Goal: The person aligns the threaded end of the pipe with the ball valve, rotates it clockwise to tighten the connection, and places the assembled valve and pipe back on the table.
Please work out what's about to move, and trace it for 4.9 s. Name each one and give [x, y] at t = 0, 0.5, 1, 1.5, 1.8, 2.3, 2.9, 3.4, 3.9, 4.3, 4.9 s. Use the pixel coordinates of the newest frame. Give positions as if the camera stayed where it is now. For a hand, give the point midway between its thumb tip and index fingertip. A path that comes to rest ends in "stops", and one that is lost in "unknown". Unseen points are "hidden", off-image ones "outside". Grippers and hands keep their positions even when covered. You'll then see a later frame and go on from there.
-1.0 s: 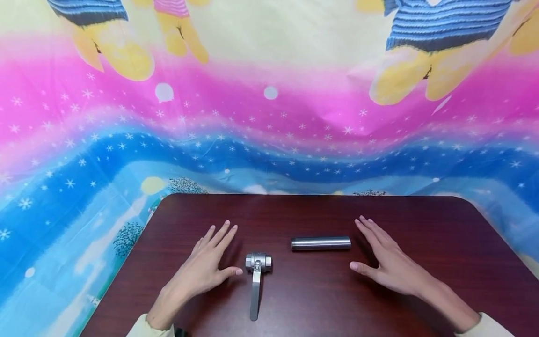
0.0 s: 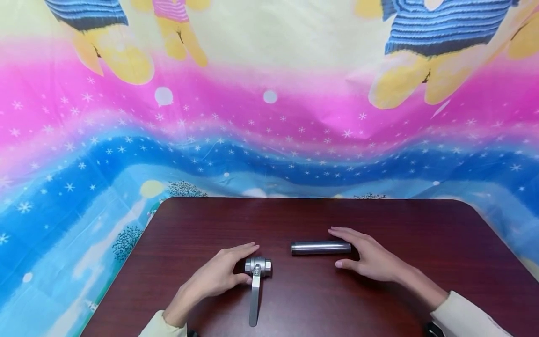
steel ball valve with lever handle: [257, 271] [257, 272] [258, 269] [254, 253] [254, 245] [260, 240] [272, 236] stops
threaded steel pipe: [321, 248] [321, 248] [323, 248] [334, 247] [333, 241] [330, 236] [327, 235] [325, 235] stops
left hand: [258, 262] [260, 265] [259, 262] [256, 247] [255, 240] [261, 235] [275, 231] stops
right hand: [335, 246] [332, 248] [335, 245] [346, 245] [346, 241] [345, 235] [343, 235] [341, 234] [339, 234] [335, 231] [338, 230]

